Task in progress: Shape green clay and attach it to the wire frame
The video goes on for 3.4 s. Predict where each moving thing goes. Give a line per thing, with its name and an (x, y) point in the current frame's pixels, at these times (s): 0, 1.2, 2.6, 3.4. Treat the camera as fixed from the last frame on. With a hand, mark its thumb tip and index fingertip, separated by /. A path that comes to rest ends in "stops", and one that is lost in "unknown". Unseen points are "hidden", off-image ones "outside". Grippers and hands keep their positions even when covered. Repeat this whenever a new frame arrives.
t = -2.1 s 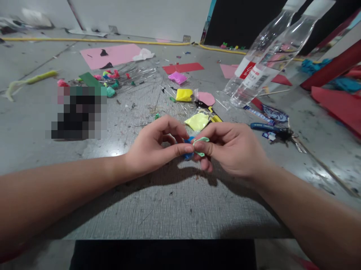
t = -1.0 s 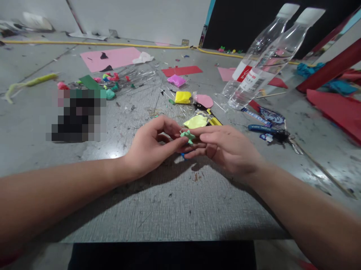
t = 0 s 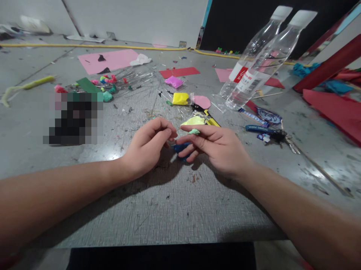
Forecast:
light green clay piece: (194, 132) (194, 154) (159, 140) (160, 142)
bag of pale yellow clay: (193, 121) (193, 121) (195, 145) (189, 158)
left hand: (170, 130)/(175, 137) (195, 158)/(193, 162) (186, 141)/(183, 136) (185, 145)/(182, 146)
right hand: (184, 137)/(176, 129) (178, 173)/(198, 164) (196, 131)/(199, 120) (187, 143)/(189, 133)

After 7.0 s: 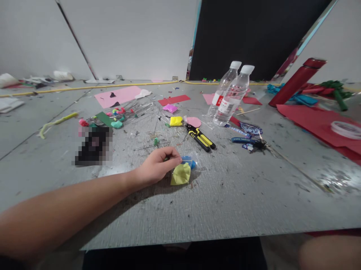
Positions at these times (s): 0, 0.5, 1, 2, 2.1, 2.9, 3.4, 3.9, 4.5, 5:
light green clay piece: hidden hidden hidden hidden (158, 142) (177, 154) (177, 153) (181, 153) (179, 154) (183, 159)
bag of pale yellow clay: (181, 174) (180, 175) (180, 162) (183, 156) (183, 147) (183, 134) stops
left hand: (184, 161)/(179, 165) (184, 161)/(179, 165) (179, 149)/(176, 156) (173, 147)/(169, 144) (171, 148)/(166, 140) (183, 154)/(180, 166) (183, 157)/(178, 153) (179, 155)/(186, 157) (178, 155)/(182, 156) (178, 158)/(186, 160)

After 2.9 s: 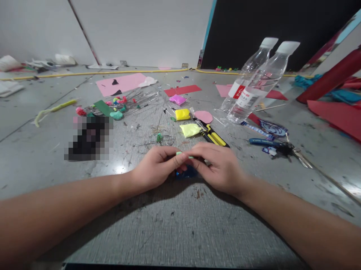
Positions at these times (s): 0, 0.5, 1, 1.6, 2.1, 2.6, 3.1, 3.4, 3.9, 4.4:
light green clay piece: (183, 154) (182, 153) (187, 154) (185, 154) (189, 162) (194, 155) (181, 154) (188, 159) hidden hidden
bag of blue clay: (186, 172) (186, 172) (186, 172) (186, 172) (186, 172) (186, 172) (186, 172) (186, 172) (186, 172) (174, 183)
left hand: (190, 155)/(184, 170) (189, 158)/(183, 152) (185, 157)/(194, 159) (183, 156)/(188, 157) (183, 159)/(193, 162) (185, 161)/(193, 166) (184, 159)/(181, 154) (180, 160)/(195, 158) (185, 153)/(187, 150) (171, 164)/(172, 167)
right hand: (186, 159)/(183, 161) (193, 163)/(178, 155) (187, 156)/(193, 154) (185, 161)/(176, 145) (190, 158)/(187, 161) (189, 160)/(189, 155) (193, 166)/(177, 158) (188, 163)/(189, 165) (185, 184)/(194, 181) (184, 197)/(186, 201)

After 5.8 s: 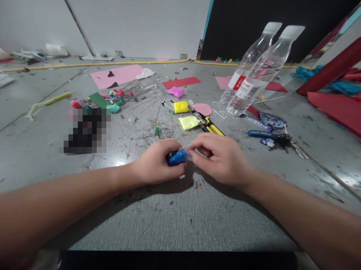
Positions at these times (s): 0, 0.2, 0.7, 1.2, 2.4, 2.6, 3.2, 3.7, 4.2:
light green clay piece: (170, 154) (169, 147) (176, 141) (172, 147) (172, 144) (180, 147) (179, 139) (181, 141) (184, 143)
bag of blue clay: (178, 157) (180, 151) (187, 152) (187, 150) (186, 155) (188, 155) (185, 154) (189, 150) (189, 151)
left hand: (182, 164)/(176, 164) (187, 158)/(181, 139) (182, 144)/(185, 138) (186, 148)/(186, 153) (186, 146)/(186, 153) (185, 152)/(194, 146) (183, 143)/(186, 137) (184, 144)/(189, 144) (187, 147)/(184, 154)
right hand: (193, 148)/(192, 152) (207, 125)/(207, 129) (191, 146)/(187, 149) (190, 146)/(184, 147) (191, 149)/(185, 152) (194, 143)/(190, 146) (190, 149)/(187, 152) (195, 132)/(197, 138) (191, 142)/(186, 146)

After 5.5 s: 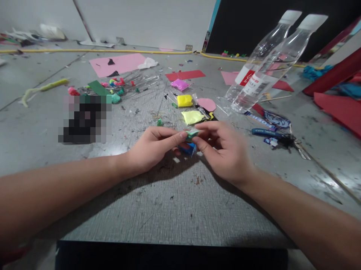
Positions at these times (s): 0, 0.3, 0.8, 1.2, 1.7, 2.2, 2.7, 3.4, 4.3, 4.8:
light green clay piece: (192, 133) (189, 138) (186, 145) (194, 142) (191, 142) (186, 140) (192, 140) (186, 142) (190, 142) (192, 141)
bag of blue clay: (189, 148) (194, 146) (190, 145) (191, 147) (189, 146) (189, 147) (190, 148) hidden (189, 151) (192, 137)
left hand: (190, 136)/(194, 145) (193, 147)/(190, 151) (191, 140)/(189, 143) (193, 143)/(194, 138) (190, 145)/(189, 149) (191, 145)/(183, 139) (189, 144)/(196, 142) (191, 145)/(195, 139) (189, 141)/(187, 142) (191, 145)/(188, 144)
right hand: (195, 138)/(190, 131) (188, 147)/(188, 140) (190, 145)/(191, 150) (197, 138)/(188, 137) (193, 141)/(183, 139) (193, 152)/(176, 133) (192, 140)/(191, 134) (188, 146)/(186, 145) (192, 142)/(186, 139) (195, 135)/(191, 134)

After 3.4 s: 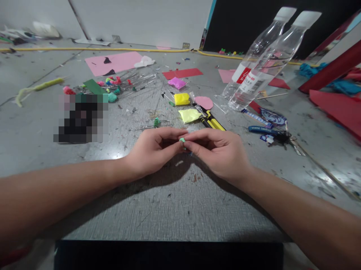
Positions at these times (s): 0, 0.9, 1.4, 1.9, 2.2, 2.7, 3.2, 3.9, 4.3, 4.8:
light green clay piece: (182, 140) (186, 140) (188, 139) (183, 137) (187, 137) (181, 138) (190, 141) (192, 137) (182, 134) (192, 140)
bag of blue clay: hidden (185, 149) (188, 135) (186, 147) (188, 148) (192, 146) (190, 137) (193, 146) (187, 145) (192, 144)
left hand: (187, 144)/(191, 137) (186, 139)/(183, 141) (187, 144)/(185, 142) (182, 139)/(188, 136) (187, 142)/(193, 135) (191, 145)/(180, 145) (191, 144)/(187, 148) (190, 151)/(190, 148) (186, 142)/(185, 140) (184, 146)/(190, 154)
right hand: (184, 144)/(182, 143) (188, 141)/(182, 137) (190, 133)/(187, 133) (185, 139)/(185, 132) (191, 137)/(188, 139) (182, 152)/(182, 145) (194, 142)/(190, 144) (188, 137)/(190, 141) (196, 145)/(178, 139) (194, 143)/(182, 140)

